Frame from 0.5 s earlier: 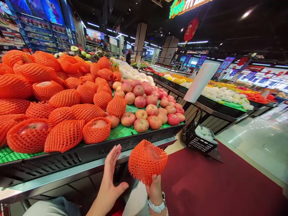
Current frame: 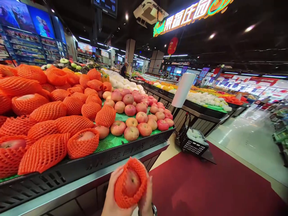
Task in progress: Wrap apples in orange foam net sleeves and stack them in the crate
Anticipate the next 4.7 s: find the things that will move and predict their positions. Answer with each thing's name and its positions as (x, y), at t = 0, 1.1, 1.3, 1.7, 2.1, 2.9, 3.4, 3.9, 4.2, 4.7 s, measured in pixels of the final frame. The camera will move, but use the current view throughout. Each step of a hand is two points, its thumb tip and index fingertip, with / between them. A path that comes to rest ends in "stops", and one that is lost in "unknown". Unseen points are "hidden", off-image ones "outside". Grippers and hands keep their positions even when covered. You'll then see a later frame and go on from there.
apple wrapped in orange foam net: (130, 183) (128, 190) (127, 192) (127, 181) (137, 136) (129, 123) (124, 115) stops
left hand: (136, 203)/(122, 170) (131, 207)/(124, 171) (129, 203)/(123, 171) (130, 195)/(118, 169) (104, 199)/(94, 174) unknown

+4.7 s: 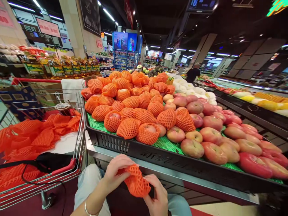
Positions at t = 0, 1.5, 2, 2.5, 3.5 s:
orange foam net sleeve: (136, 181) (183, 71) (174, 92) (164, 97) (154, 94)
left hand: (132, 172)/(134, 168) (181, 42)/(181, 46) (166, 80)/(161, 84) (163, 100)/(165, 90) (161, 90)/(164, 84)

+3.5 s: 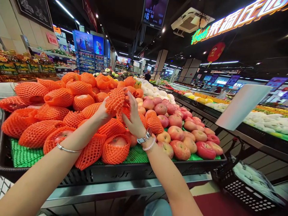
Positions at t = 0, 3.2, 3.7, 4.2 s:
orange foam net sleeve: (117, 102) hidden (122, 107) (123, 106)

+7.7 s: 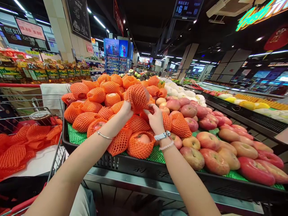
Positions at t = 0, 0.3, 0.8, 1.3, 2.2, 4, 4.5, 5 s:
orange foam net sleeve: (136, 97) (135, 97) (144, 100) (144, 103) (141, 100) (151, 97) (151, 101) (151, 99)
red apple: (139, 97) (138, 97) (144, 100) (144, 103) (141, 100) (151, 98) (149, 105) (150, 102)
right hand: (143, 109)/(144, 108) (145, 109)/(145, 107) (159, 107)/(159, 105) unknown

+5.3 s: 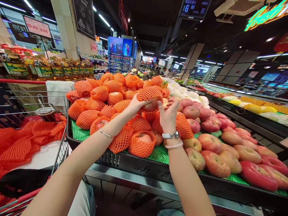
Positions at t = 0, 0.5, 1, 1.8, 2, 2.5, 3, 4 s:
orange foam net sleeve: (150, 97) (146, 95) (154, 97) (148, 103) (147, 103) (155, 98) (151, 98) (162, 100)
red apple: (150, 101) (148, 98) (154, 99) (144, 105) (143, 104) (152, 101) (150, 100) (162, 101)
left hand: (154, 99)/(148, 93) (151, 98)/(140, 89) (152, 101)/(147, 89) (138, 94)/(145, 91) (137, 93)/(143, 90) (141, 83)/(151, 88) (154, 99)/(151, 91) (155, 115)/(168, 102)
right hand: (158, 101)/(164, 101) (158, 103)/(159, 112) (153, 102)/(161, 96) (145, 109)/(154, 96) (143, 109)/(153, 96) (150, 105)/(170, 89) unknown

